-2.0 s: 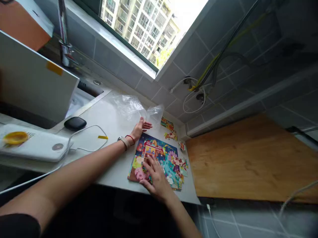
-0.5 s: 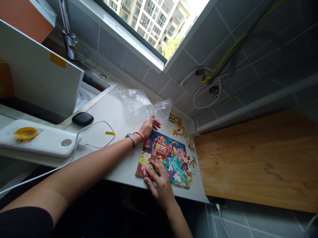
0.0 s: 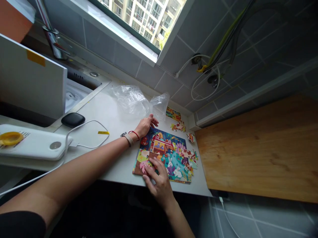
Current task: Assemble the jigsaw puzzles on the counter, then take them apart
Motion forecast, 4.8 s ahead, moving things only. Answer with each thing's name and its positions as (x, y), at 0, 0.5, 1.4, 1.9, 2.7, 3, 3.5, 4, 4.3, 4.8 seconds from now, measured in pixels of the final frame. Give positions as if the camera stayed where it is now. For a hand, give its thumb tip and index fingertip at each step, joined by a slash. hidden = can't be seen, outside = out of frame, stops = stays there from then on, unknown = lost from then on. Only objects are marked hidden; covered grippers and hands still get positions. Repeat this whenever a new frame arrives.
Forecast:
barn roof puzzle piece: hidden hidden hidden hidden hidden hidden hidden hidden (180, 136) (160, 133)
left hand: (153, 113)/(159, 124) (147, 109)/(153, 119) (152, 113)/(156, 123) (153, 115)/(155, 124) (161, 123)/(156, 128) (181, 136)/(176, 133) (190, 137)/(197, 139) (193, 138)/(199, 136) (179, 139)/(183, 134) (161, 135)/(161, 130)
right hand: (146, 176)/(143, 166) (157, 181)/(159, 168) (189, 189)/(180, 186) (186, 190)/(181, 191) (203, 173)/(195, 174) (201, 173)/(194, 174) (202, 171)/(197, 177) (205, 170)/(199, 177) (205, 171)/(199, 178) (202, 170)/(195, 175)

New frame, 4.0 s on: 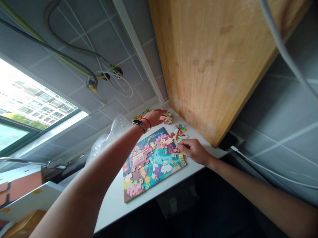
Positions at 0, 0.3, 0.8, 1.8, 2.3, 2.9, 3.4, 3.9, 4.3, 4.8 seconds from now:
red barn puzzle section: (139, 159) (139, 159) (139, 159) (139, 159) (139, 159) (139, 159) (137, 159) (144, 161) (143, 164) (142, 165)
barn roof puzzle piece: hidden (143, 136) (134, 148) (137, 147) (131, 152) (129, 154) (127, 154) (132, 153) stops
left hand: (162, 120)/(167, 111) (143, 139)/(147, 130) (134, 149)/(135, 144) (133, 145)/(137, 141) (126, 151)/(129, 148) (122, 151)/(127, 147) (121, 155)/(125, 151) (129, 157)/(133, 154) stops
right hand: (176, 144)/(183, 153) (176, 145)/(182, 154) (175, 146)/(179, 154) (175, 146)/(179, 154) (175, 147)/(178, 154) (183, 134)/(184, 137) (132, 159)/(128, 154) (141, 166)/(132, 146) (139, 168)/(131, 147) (135, 150)/(132, 148)

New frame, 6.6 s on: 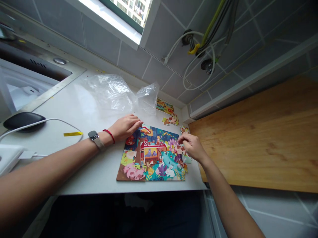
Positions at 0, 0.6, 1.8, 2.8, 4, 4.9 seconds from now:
red barn puzzle section: (151, 153) (151, 153) (151, 153) (151, 153) (147, 143) (148, 142)
barn roof puzzle piece: (147, 131) (147, 131) (153, 134) (155, 137) (151, 132) (153, 133)
left hand: (142, 123)/(140, 129) (141, 131)/(147, 129) (143, 144)/(146, 124) (143, 144)/(146, 124) (137, 123)/(144, 119) (133, 165)/(137, 155)
right hand: (183, 140)/(178, 144) (145, 130)/(143, 124) (155, 135)/(157, 131) (155, 140)/(158, 135) (145, 151)/(151, 132) (158, 178)/(155, 177)

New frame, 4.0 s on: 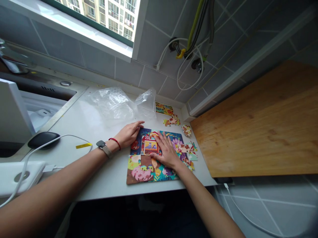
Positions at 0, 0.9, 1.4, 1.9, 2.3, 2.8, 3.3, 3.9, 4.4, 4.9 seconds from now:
yellow and red puzzle piece: (187, 163) (187, 163) (187, 163) (187, 165) (184, 165) (168, 154) (162, 151) (167, 147) hidden hidden
left hand: (139, 128)/(145, 123) (140, 168)/(143, 158) (135, 182)/(139, 170) (185, 193)/(188, 180) (196, 187)/(195, 180) (161, 166)/(164, 158) (162, 162)/(165, 153) (164, 158)/(167, 151) (179, 154)/(183, 144) (181, 154)/(182, 146)
right hand: (150, 154)/(153, 135) (165, 178)/(162, 176) (205, 164)/(200, 162) (193, 168)/(193, 162) (190, 169)/(191, 165) (173, 161)/(171, 158) (169, 155)/(165, 151) (187, 170)/(182, 167) (196, 165)/(192, 163) (190, 155)/(186, 150)

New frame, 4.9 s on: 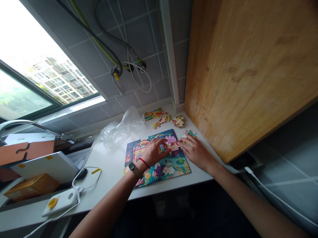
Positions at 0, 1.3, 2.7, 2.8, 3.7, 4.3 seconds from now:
left hand: (169, 150)/(168, 141) (164, 154)/(165, 154) (125, 189)/(128, 175) (125, 190)/(128, 176) (125, 190)/(128, 178) (124, 191)/(126, 181)
right hand: (182, 147)/(177, 144) (180, 154)/(173, 150) (180, 152)/(175, 148) (180, 152)/(175, 148) (180, 153)/(175, 147) (182, 148)/(177, 145)

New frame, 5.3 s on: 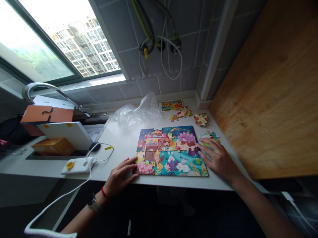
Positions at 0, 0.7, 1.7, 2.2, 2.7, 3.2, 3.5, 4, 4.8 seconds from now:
red barn puzzle section: (152, 142) (150, 141) (146, 142) stops
barn roof puzzle piece: (157, 133) (157, 133) (155, 133) (154, 133) (153, 133) (153, 133) (152, 134) stops
left hand: (135, 173)/(137, 166) (136, 174)/(138, 166) (136, 174)/(138, 168) (136, 174)/(138, 168) (135, 174)/(137, 170) (135, 174)/(136, 170) (135, 174)/(137, 169) (134, 173)/(136, 169) (132, 173)/(136, 174)
right hand: (200, 152)/(194, 145) (155, 150)/(151, 145) (150, 151)/(145, 145) (149, 151)/(145, 145) (144, 150)/(144, 145) (147, 152)/(144, 145) (145, 153)/(143, 147) stops

